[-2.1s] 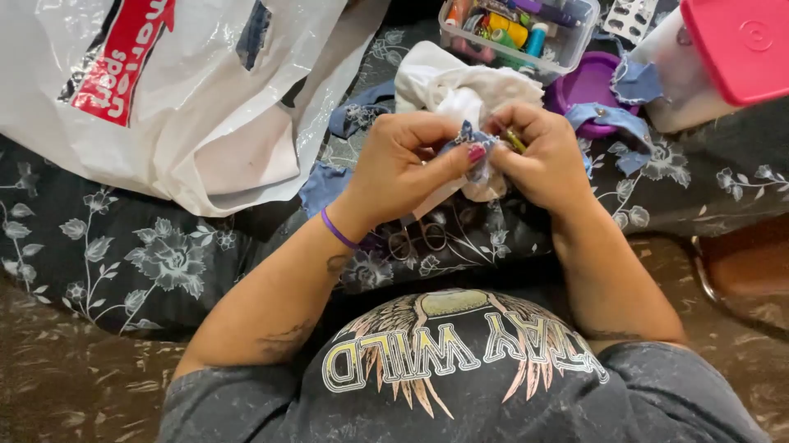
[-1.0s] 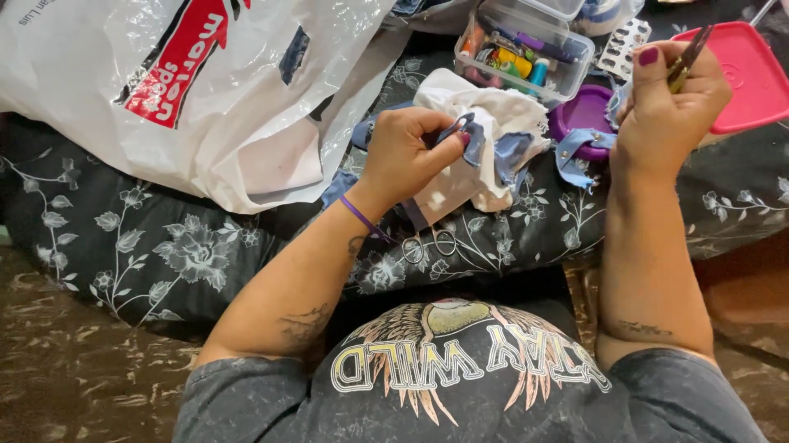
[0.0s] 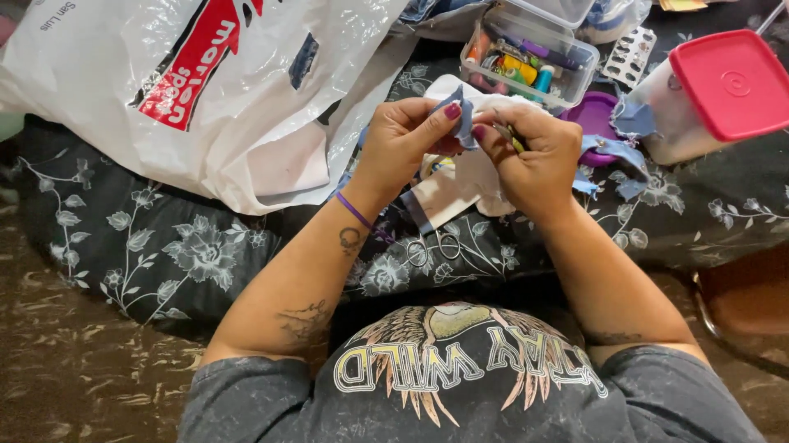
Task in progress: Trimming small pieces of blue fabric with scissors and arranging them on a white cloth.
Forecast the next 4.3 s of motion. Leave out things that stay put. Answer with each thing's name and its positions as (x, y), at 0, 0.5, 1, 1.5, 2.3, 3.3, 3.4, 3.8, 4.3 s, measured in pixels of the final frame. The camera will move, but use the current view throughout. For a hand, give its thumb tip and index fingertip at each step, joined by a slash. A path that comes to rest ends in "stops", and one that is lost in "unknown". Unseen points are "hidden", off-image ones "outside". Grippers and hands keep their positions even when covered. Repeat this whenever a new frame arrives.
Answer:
yellow-handled thread snips: (512, 138) (508, 147) (516, 150) (519, 153) (525, 143) (524, 147) (521, 147) stops
frayed blue fabric piece with loop: (460, 117) (460, 116) (463, 113) (469, 114) (462, 115) (471, 131) (466, 142) (476, 143) (471, 138)
left hand: (457, 107)/(464, 116) (458, 108)/(464, 115) (459, 109)/(466, 110) (464, 123)/(462, 85) (462, 125)/(462, 66) (472, 133)/(472, 125) (482, 143)/(479, 126) (481, 139)/(486, 135) (474, 132)/(481, 117)
right hand: (471, 121)/(474, 119) (469, 130)/(475, 125) (481, 130)/(485, 124) (498, 133)/(496, 126) (481, 146)/(492, 112) (486, 133)/(499, 135) (487, 137)/(495, 138) (479, 139)/(491, 143) (493, 130)/(487, 128)

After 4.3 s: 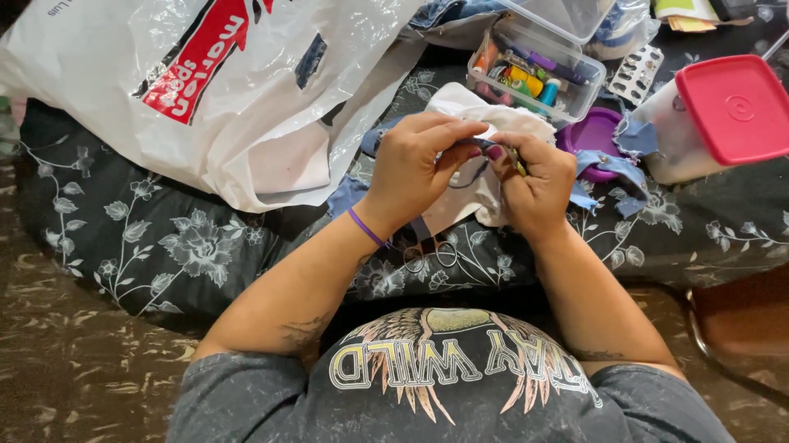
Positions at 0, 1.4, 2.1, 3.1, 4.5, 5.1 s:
yellow-handled thread snips: (518, 164) (542, 125) (636, 120) (636, 134) (546, 170) (552, 201)
frayed blue fabric piece with loop: (473, 150) (476, 142) (577, 151) (567, 139) (606, 134) (606, 134)
left hand: (477, 145)/(485, 131) (462, 120)/(459, 117) (461, 120)/(453, 119) (431, 130)/(442, 118) (503, 172)/(500, 170) (486, 177)/(515, 157)
right hand: (496, 144)/(489, 141) (522, 125)/(514, 148) (606, 106)/(598, 123) (608, 132)/(610, 141) (523, 170)/(514, 171) (511, 180)/(527, 180)

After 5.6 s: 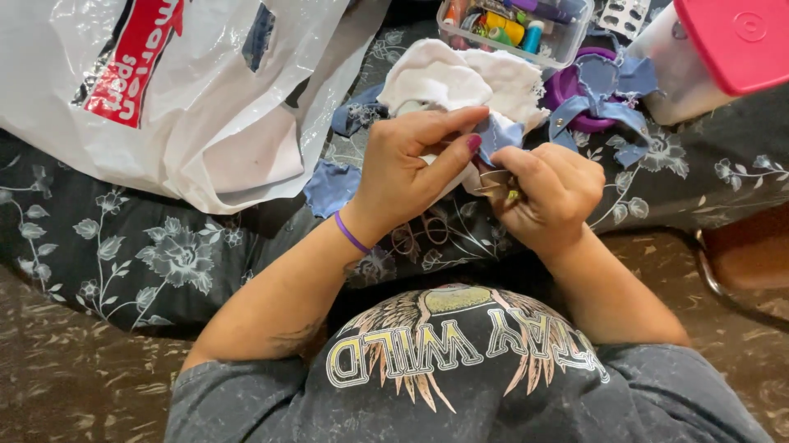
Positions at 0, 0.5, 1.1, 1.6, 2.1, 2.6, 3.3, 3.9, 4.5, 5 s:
yellow-handled thread snips: (509, 192) (485, 203) (485, 193) (492, 147) (493, 151) (492, 147) (498, 152) (495, 149) (502, 152) (499, 140)
white garment with blue trim: (465, 101) (465, 100) (462, 97) (457, 93) (456, 91) (459, 91) (463, 89) (468, 89) (475, 88) (471, 79)
left hand: (473, 142)/(483, 109) (466, 137)/(472, 104) (459, 134)/(464, 93) (457, 133)/(474, 96) (450, 131)/(471, 99) (456, 129)/(473, 100) (460, 128)/(474, 96) (467, 132)/(481, 94) stops
right hand: (492, 156)/(493, 159) (453, 178)/(468, 176) (436, 206)/(461, 169) (478, 151)/(499, 145) (476, 142)/(497, 144) (472, 140)/(494, 143) (475, 140)/(497, 143) (471, 138)/(497, 134) (478, 140)/(502, 138) (477, 135)/(502, 142)

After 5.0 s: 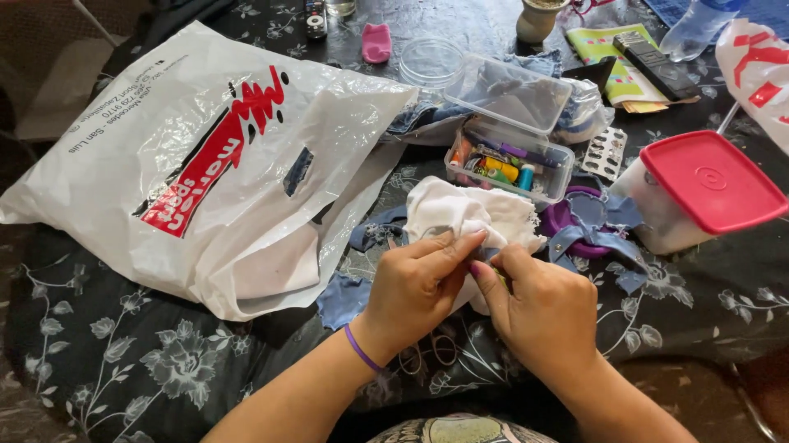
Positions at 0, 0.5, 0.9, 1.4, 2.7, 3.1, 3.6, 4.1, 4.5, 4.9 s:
yellow-handled thread snips: (499, 271) (502, 275) (504, 275) (504, 274) (499, 282) (505, 284) (500, 281) (506, 286) stops

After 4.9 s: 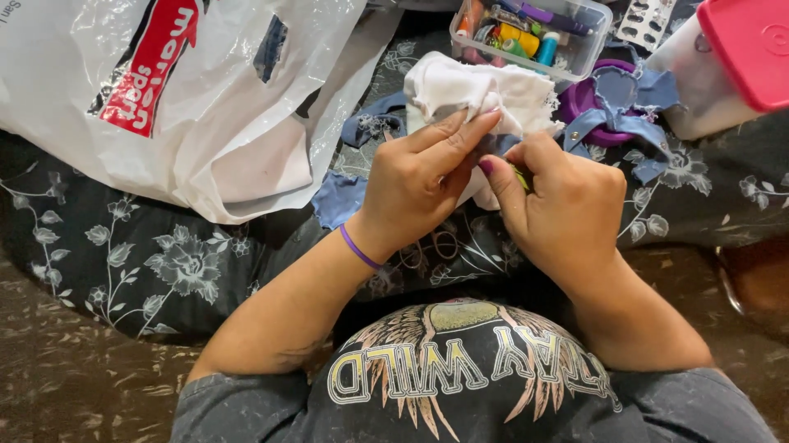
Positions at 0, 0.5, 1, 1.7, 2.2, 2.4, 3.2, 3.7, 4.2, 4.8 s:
yellow-handled thread snips: (518, 176) (521, 173) (523, 177) (522, 172) (530, 175) stops
right hand: (489, 158)/(516, 167) (492, 153)/(523, 162) (494, 158)/(521, 167) (497, 150)/(525, 164) (501, 156)/(528, 163) (502, 154)/(527, 164) stops

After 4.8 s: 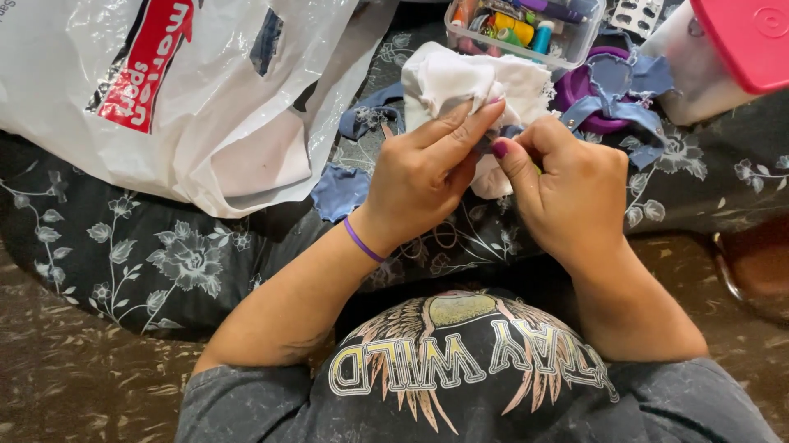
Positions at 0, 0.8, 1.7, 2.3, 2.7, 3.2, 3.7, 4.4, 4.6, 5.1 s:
yellow-handled thread snips: (530, 159) (530, 159) (530, 156) (531, 156) (534, 155) (532, 122) (547, 99) (521, 141) (504, 162) (499, 162)
left hand: (467, 141)/(496, 108) (472, 142)/(498, 108) (463, 142)/(495, 107) (475, 140)/(499, 112) (472, 141)/(500, 110) (476, 175)/(505, 105) (473, 163)/(484, 154) (479, 151)/(493, 115) (477, 149)/(488, 114) (482, 146)/(492, 113)
right hand: (502, 139)/(523, 157) (504, 140)/(522, 157) (504, 138)/(523, 154) (506, 141)/(524, 158) (510, 141)/(526, 160) (490, 129)/(491, 127) (509, 105)/(504, 105) (533, 132)/(513, 147) (521, 156)/(503, 171) (510, 163)/(507, 166)

